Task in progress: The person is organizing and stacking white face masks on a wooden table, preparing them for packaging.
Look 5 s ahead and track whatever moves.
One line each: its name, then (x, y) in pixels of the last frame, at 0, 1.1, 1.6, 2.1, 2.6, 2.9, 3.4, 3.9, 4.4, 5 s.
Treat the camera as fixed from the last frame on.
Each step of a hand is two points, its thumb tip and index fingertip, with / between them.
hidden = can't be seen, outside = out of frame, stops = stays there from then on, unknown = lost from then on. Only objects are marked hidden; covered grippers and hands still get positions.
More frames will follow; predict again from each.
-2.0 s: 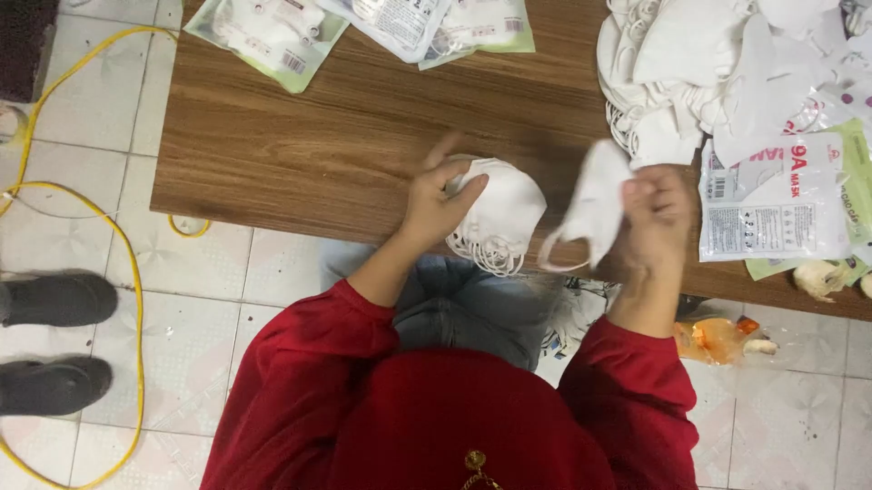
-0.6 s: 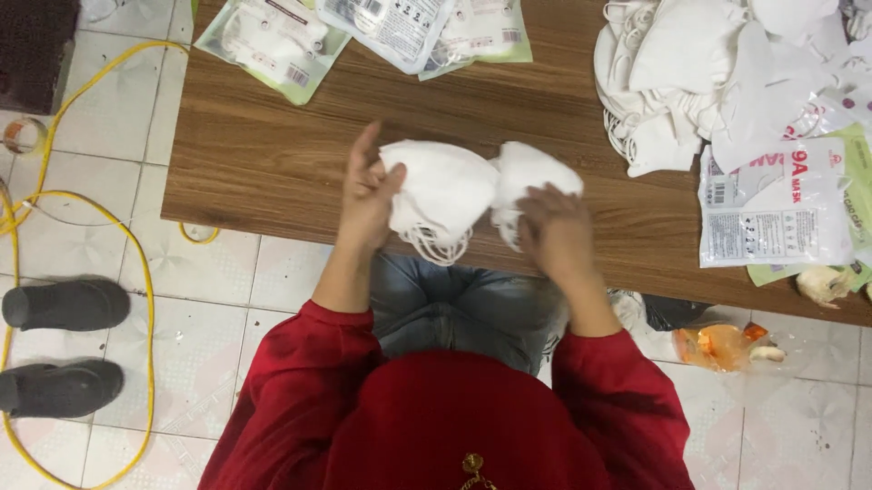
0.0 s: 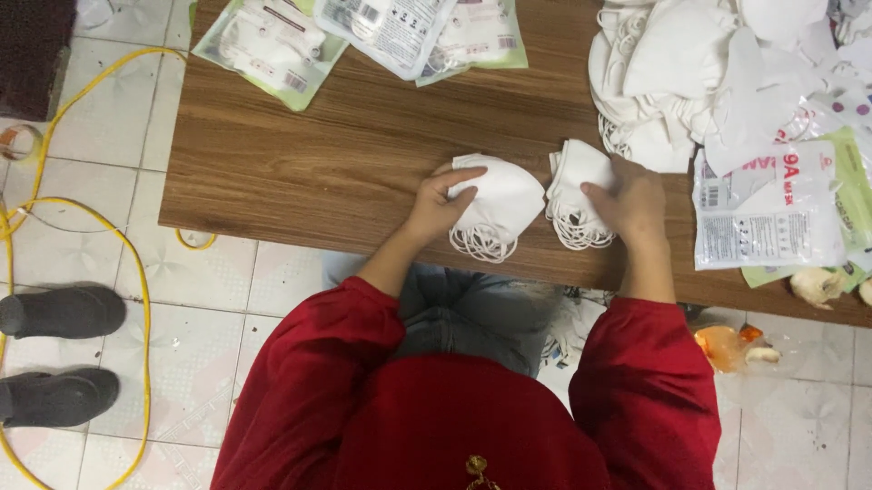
white face mask: (585, 180) (493, 214) hidden hidden hidden hidden hidden hidden hidden hidden
white face mask: hidden (596, 181) (581, 177) (588, 177) (495, 211) (491, 214) hidden hidden hidden hidden
white face mask: hidden hidden hidden hidden (586, 180) (586, 180) (586, 180) (576, 180) (592, 178) (493, 212)
left hand: (477, 192)/(485, 171) (470, 183)/(476, 177) stops
right hand: (583, 195)/(609, 170) (497, 200)/(507, 187) (575, 186)/(607, 165) (597, 173)/(618, 165) (499, 195)/(510, 191) (491, 197)/(502, 193) (576, 175)/(601, 153) (581, 183)/(606, 151) (626, 169)/(636, 163) (501, 192)/(510, 189)

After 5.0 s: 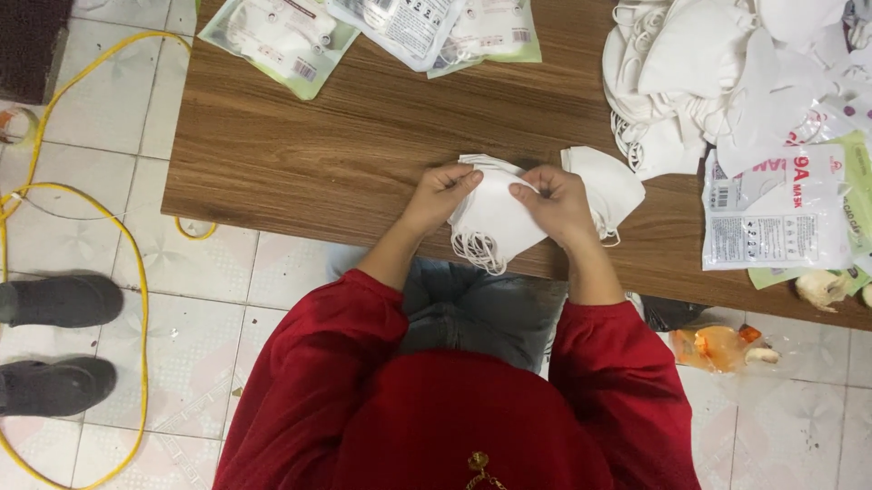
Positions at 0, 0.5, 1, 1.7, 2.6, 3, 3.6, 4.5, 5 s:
white face mask: (608, 184) (598, 183) (590, 183) (514, 215) hidden hidden hidden hidden hidden
white face mask: hidden hidden hidden (614, 183) (614, 183) (588, 181) (593, 183) (509, 213) (510, 211)
right hand: (509, 190)/(518, 187) (568, 162)/(575, 154) (581, 182)/(603, 161) (515, 191)/(523, 187) (554, 165)/(560, 151) (588, 180)/(611, 156) (592, 185)/(610, 174) (498, 188)/(510, 187) (506, 184)/(515, 177)

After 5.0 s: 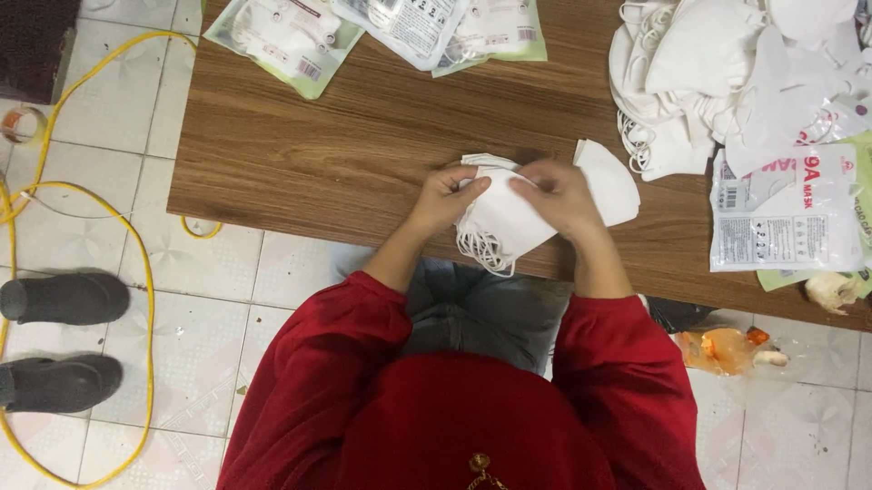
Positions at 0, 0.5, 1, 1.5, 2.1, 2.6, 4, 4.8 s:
white face mask: (609, 181) (593, 181) (593, 181) (601, 186) (508, 213) (505, 217) hidden hidden
white face mask: hidden hidden hidden hidden (606, 183) (606, 183) (592, 182) (514, 214)
right hand: (510, 186)/(518, 179) (596, 183)/(623, 167) (595, 185)/(616, 167) (608, 177)/(630, 158) (507, 197)/(521, 179) (498, 202)/(516, 179) (602, 181)/(627, 167) (522, 189)/(532, 181)

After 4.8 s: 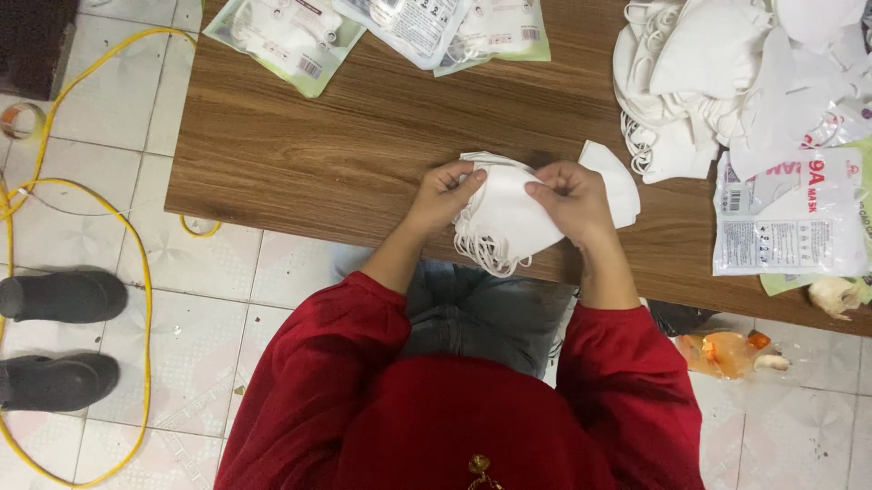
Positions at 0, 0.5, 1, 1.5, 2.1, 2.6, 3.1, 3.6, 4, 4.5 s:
stack of white face masks: (496, 211) (499, 213) (507, 213) (510, 215) (507, 229) (503, 232) (492, 210) (492, 215) (487, 217) (491, 204)
white face mask: (612, 182) (612, 182) (594, 184) (605, 191) (528, 234) (516, 238) hidden hidden hidden hidden
white face mask: hidden hidden hidden hidden (607, 190) (607, 190) (589, 196) (608, 196) (516, 217) (509, 258)
left hand: (481, 176)/(487, 174) (488, 184)/(488, 175) (487, 183)/(488, 175) (489, 183)/(489, 175) (496, 191)/(501, 186) (500, 209)/(502, 195) (457, 170)/(460, 168) (461, 178)/(466, 172) (468, 181)/(475, 173) (463, 181)/(473, 176)
right hand: (526, 189)/(537, 180) (520, 193)/(527, 185) (597, 191)/(633, 166) (629, 182)/(640, 180) (547, 214)/(556, 206) (525, 219)/(532, 211) (586, 211)/(616, 194) (607, 208)/(629, 185) (514, 222)/(532, 186) (499, 241)/(507, 223)

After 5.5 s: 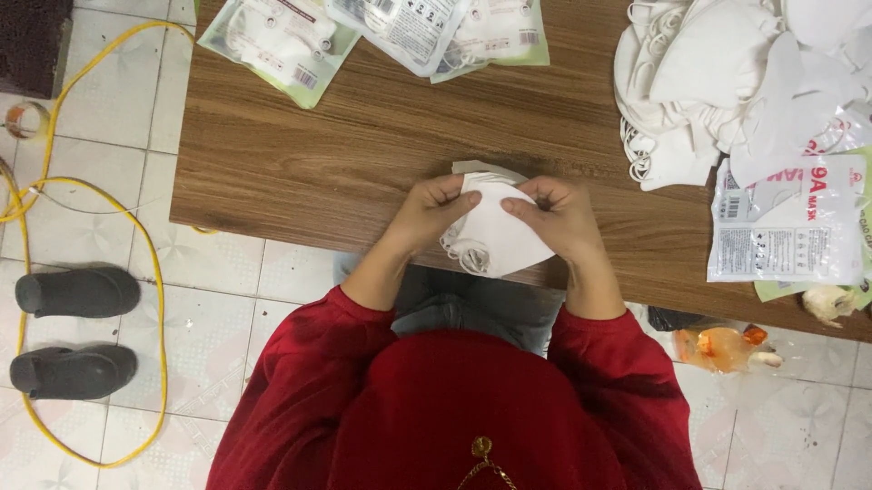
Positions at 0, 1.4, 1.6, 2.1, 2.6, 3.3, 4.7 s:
stack of white face masks: (493, 220) (480, 200) (479, 198) (482, 211) (489, 211) (488, 209) (501, 213)
white face mask: hidden (604, 182) (573, 203) (498, 218) hidden hidden hidden
left hand: (479, 198)/(485, 185) (452, 174)/(458, 163) (453, 171)/(458, 160) (467, 184)/(470, 171) (465, 181)/(468, 171) (462, 180)/(465, 169) (483, 180)/(488, 174)
right hand: (501, 207)/(511, 201) (637, 178)/(640, 176) (609, 175)/(611, 169) (514, 188)/(517, 186) (608, 166)/(611, 163) (627, 166)/(634, 161) (607, 180)/(643, 158)

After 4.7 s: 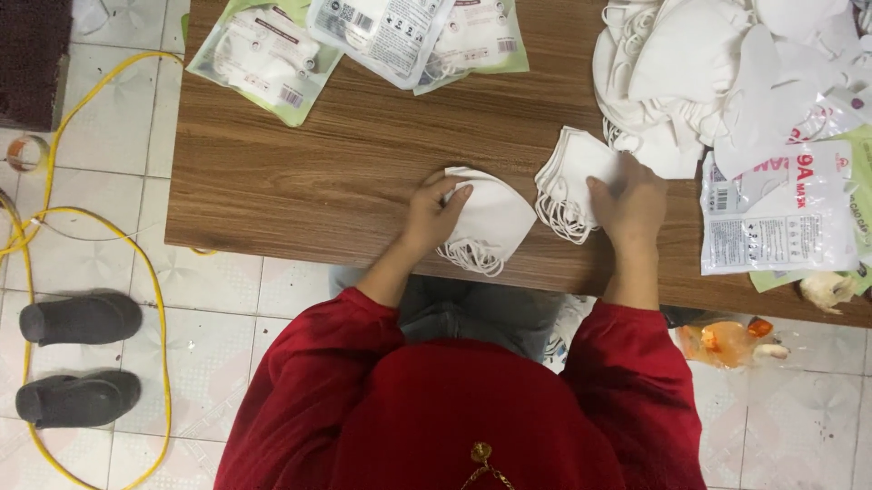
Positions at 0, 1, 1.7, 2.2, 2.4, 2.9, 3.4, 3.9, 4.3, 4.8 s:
stack of white face masks: (488, 219) (485, 216) (484, 216) (482, 217) (478, 217) (484, 221) (484, 219) (484, 220) (469, 221) (482, 227)
white face mask: (585, 171) (585, 171) (584, 172) (598, 174) (561, 204) (497, 225) hidden hidden hidden hidden
white face mask: hidden hidden hidden hidden hidden (586, 172) (586, 172) (581, 174) (517, 218) (489, 229)
left hand: (469, 188)/(473, 182) (450, 180)/(465, 186) (450, 179)/(463, 189) (445, 182)/(458, 185) (451, 181)/(462, 185) (465, 186)/(476, 187) (445, 185)/(458, 186) (443, 184)/(456, 188) (451, 186)/(462, 188) (463, 195)/(471, 192)
right hand: (592, 183)/(625, 160) (603, 179)/(617, 167) (607, 180)/(615, 161) (637, 163)/(642, 165) (597, 179)/(604, 173) (519, 197)/(524, 191) (590, 175)/(606, 157) (601, 177)/(613, 168) (535, 202)/(544, 190) (495, 213)/(505, 205)

